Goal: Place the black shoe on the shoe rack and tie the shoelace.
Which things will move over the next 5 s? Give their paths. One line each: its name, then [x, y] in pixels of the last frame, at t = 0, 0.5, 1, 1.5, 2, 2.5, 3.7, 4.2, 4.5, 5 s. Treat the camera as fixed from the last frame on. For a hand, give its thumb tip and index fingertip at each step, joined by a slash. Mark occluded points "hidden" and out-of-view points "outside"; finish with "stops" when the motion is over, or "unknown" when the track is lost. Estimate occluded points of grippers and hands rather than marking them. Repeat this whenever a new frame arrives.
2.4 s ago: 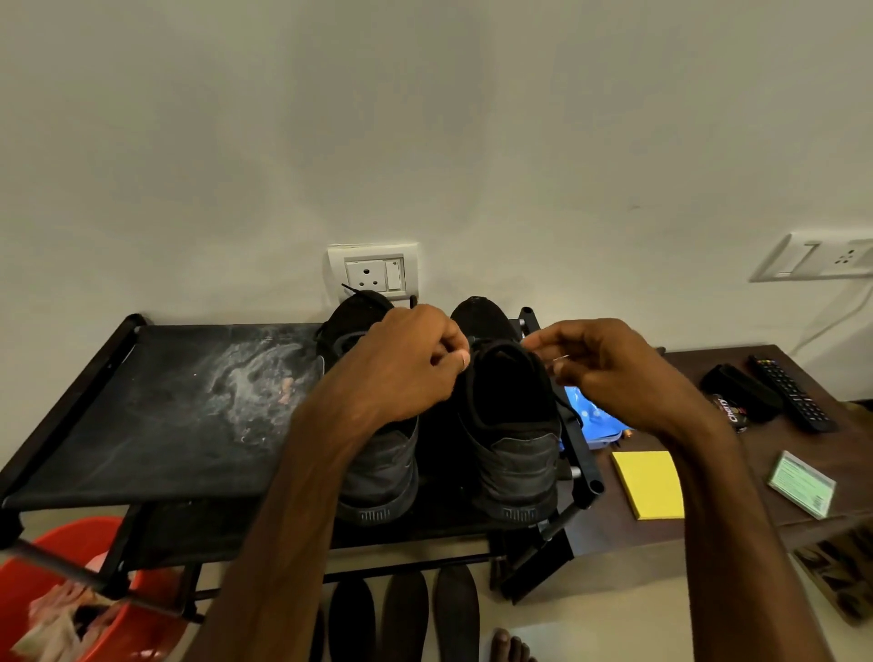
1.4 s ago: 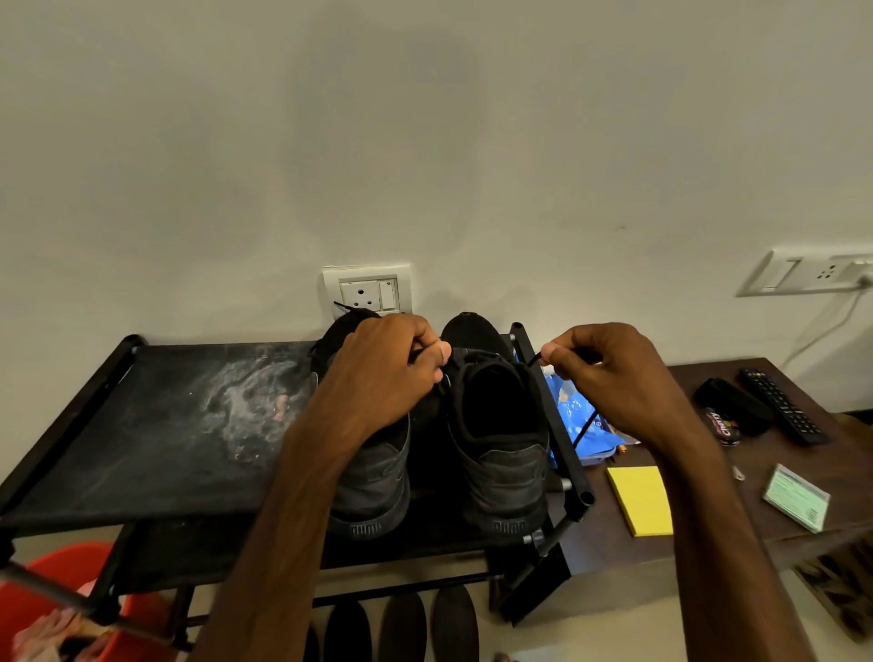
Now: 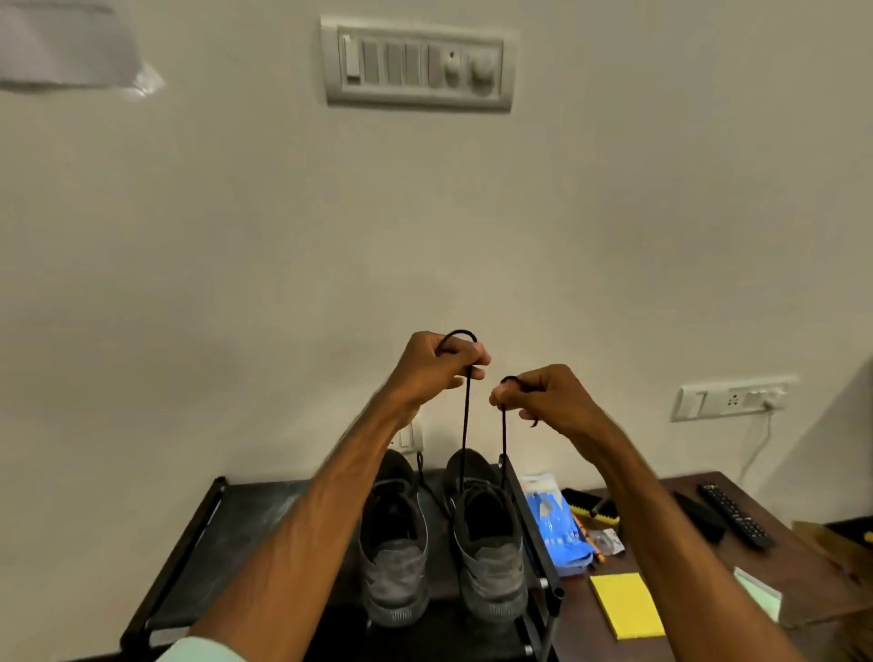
black shoelace: [480, 416] [485, 385] [492, 372] [492, 421] [505, 486] [521, 487] [513, 490] [495, 411] [485, 395] [481, 385]
left hand: [481, 348]/[483, 359] [477, 302]/[476, 290] [497, 285]/[493, 286] [470, 307]/[475, 315] [504, 481]/[501, 467] [511, 495]/[510, 483] [469, 430]/[467, 411] [452, 327]/[454, 321] [477, 270]/[467, 304] [455, 285]/[478, 296]
right hand: [499, 395]/[496, 399] [494, 336]/[510, 320] [501, 305]/[503, 305] [527, 329]/[521, 334] [507, 502]/[509, 504] [518, 490]/[514, 501] [548, 398]/[540, 435] [505, 306]/[482, 322] [511, 281]/[496, 285] [504, 273]/[497, 269]

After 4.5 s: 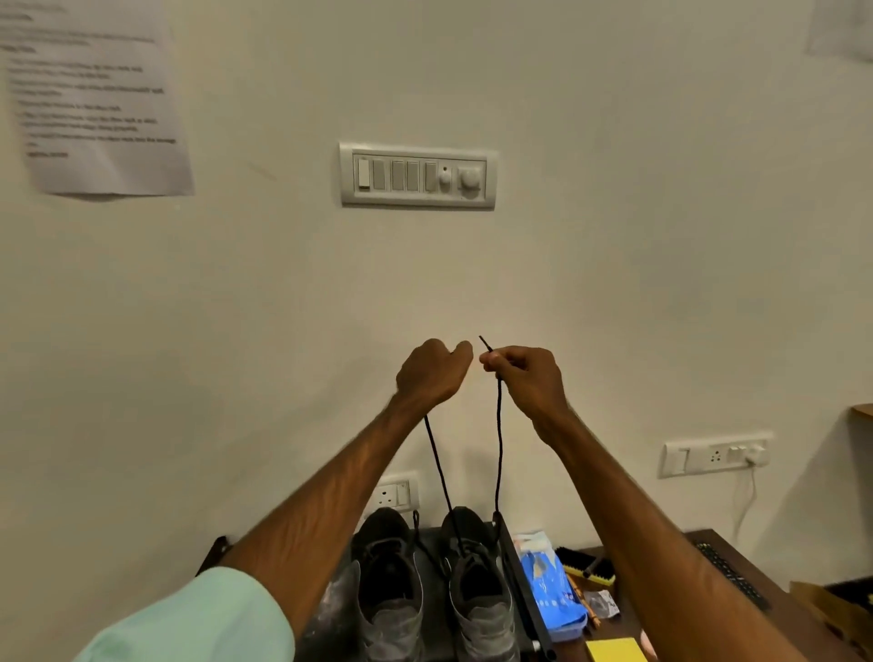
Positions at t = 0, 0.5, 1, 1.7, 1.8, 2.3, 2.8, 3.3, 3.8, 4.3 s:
black shoelace: [473, 457] [470, 448] [478, 438] [482, 430] [483, 432] [478, 430] [479, 432] [465, 433] [457, 439] [456, 486]
left hand: [465, 347]/[457, 374] [447, 356]/[467, 366] [471, 341]/[456, 360] [484, 340]/[483, 329] [485, 338]/[483, 329] [482, 332]/[477, 328] [482, 332]/[480, 330] [468, 333]/[464, 333] [429, 351]/[426, 352] [396, 457]/[396, 454]
right hand: [495, 354]/[482, 358] [488, 348]/[482, 344] [489, 353]/[489, 347] [490, 350]/[488, 347] [488, 352]/[486, 346] [483, 345]/[485, 343] [483, 354]/[489, 347] [469, 444]/[469, 438] [466, 506]/[467, 497] [481, 510]/[481, 503]

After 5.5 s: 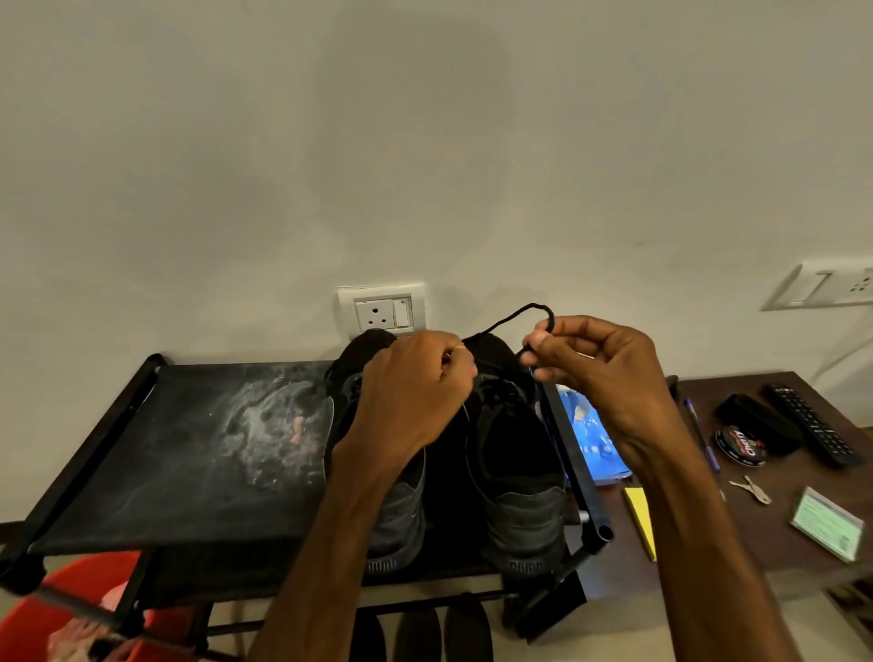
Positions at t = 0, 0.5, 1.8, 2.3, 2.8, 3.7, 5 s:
black shoelace: [518, 328] [519, 362] [503, 376] [499, 378] [515, 391] [497, 380] [510, 397]
left hand: [458, 341]/[469, 370] [481, 379]/[521, 343] [511, 380]/[501, 382] [509, 380]/[506, 379] [517, 368]/[515, 402] [496, 364]/[494, 407] [496, 392]/[488, 399]
right hand: [540, 339]/[538, 335] [554, 372]/[528, 368] [516, 357]/[499, 365] [507, 375]/[507, 362] [509, 399]/[514, 402] [497, 374]/[496, 376] [536, 403]/[521, 386]

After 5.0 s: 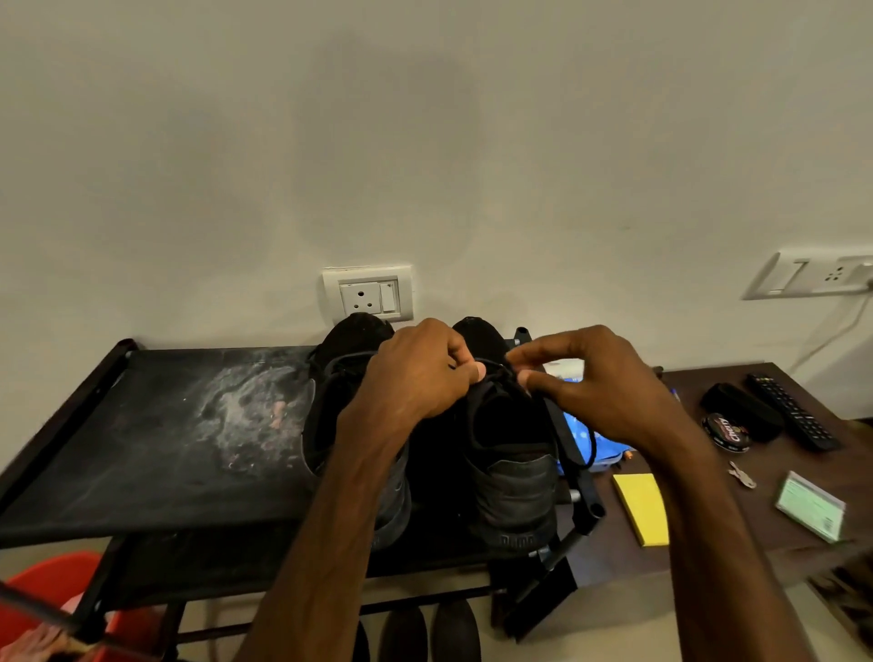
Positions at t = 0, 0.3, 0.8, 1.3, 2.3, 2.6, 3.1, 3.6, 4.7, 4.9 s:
black shoelace: [499, 371] [501, 373] [492, 375] [494, 378] [509, 376] [502, 370] [501, 364] [496, 357] [478, 349] [490, 349]
left hand: [484, 367]/[476, 374] [486, 360]/[473, 370] [475, 364]/[462, 371] [467, 365]/[456, 381] [490, 382]/[509, 374] [500, 384]/[520, 375] [503, 380]/[519, 362] [503, 369]/[510, 353] [489, 357]/[487, 357] [504, 364]/[490, 377]
right hand: [525, 377]/[510, 360] [520, 379]/[513, 375] [517, 374]/[511, 380] [529, 382]/[521, 390] [542, 335]/[535, 325] [513, 330]/[505, 320] [502, 328]/[499, 321] [504, 303]/[524, 314] [485, 352]/[483, 340] [502, 346]/[503, 347]

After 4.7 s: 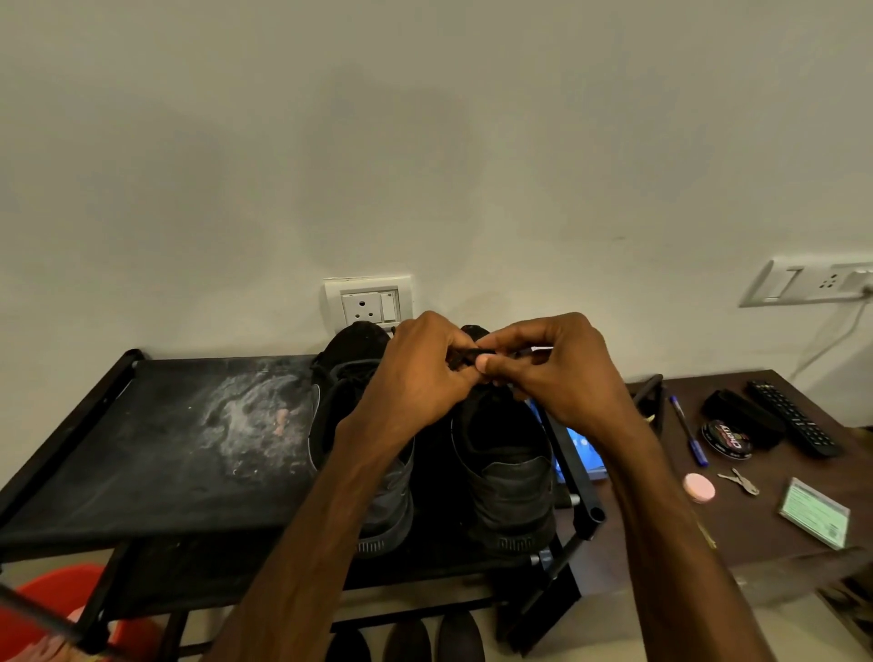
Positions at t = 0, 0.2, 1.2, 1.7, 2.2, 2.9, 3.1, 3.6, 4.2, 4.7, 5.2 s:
black shoelace: [477, 355] [489, 354] [495, 380] [490, 363] [492, 372] [500, 370] [502, 370] [500, 369] [493, 372] stops
left hand: [488, 362]/[487, 362] [503, 369]/[489, 381] [490, 352]/[471, 373] [484, 345]/[484, 380] [481, 362]/[490, 373] [507, 366]/[491, 364] [506, 371]/[497, 373] [506, 373]/[504, 347] [494, 357]/[490, 351] [487, 366]/[487, 363] [487, 365]/[483, 365]
right hand: [484, 358]/[482, 346] [501, 351]/[501, 353] [514, 388]/[511, 390] [503, 355]/[495, 360] [504, 352]/[497, 350] [511, 356]/[500, 353] [512, 360]/[502, 356] [512, 360]/[501, 361] [502, 369]/[499, 365] [498, 378]/[494, 374] [499, 382]/[507, 372]

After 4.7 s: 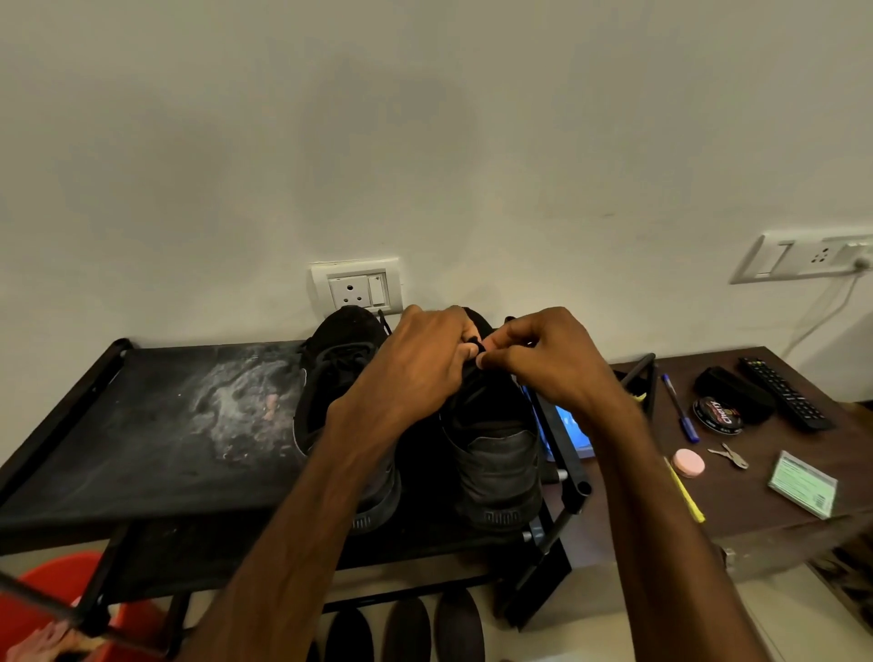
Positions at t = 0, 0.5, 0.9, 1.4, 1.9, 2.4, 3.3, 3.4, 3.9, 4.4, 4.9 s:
left hand: [473, 345]/[473, 342] [472, 343]/[469, 344] [468, 340]/[458, 360] [475, 348]/[473, 354] [464, 349]/[476, 341] [473, 354]/[465, 339] [471, 341]/[465, 356] [465, 349]/[467, 355] [455, 349]/[465, 353] [460, 352]/[465, 338] [453, 349]/[466, 350]
right hand: [484, 356]/[479, 352] [485, 360]/[492, 350] [487, 354]/[481, 352] [472, 356]/[476, 348] [482, 344]/[487, 360] [471, 360]/[480, 358] [466, 352]/[476, 358] stops

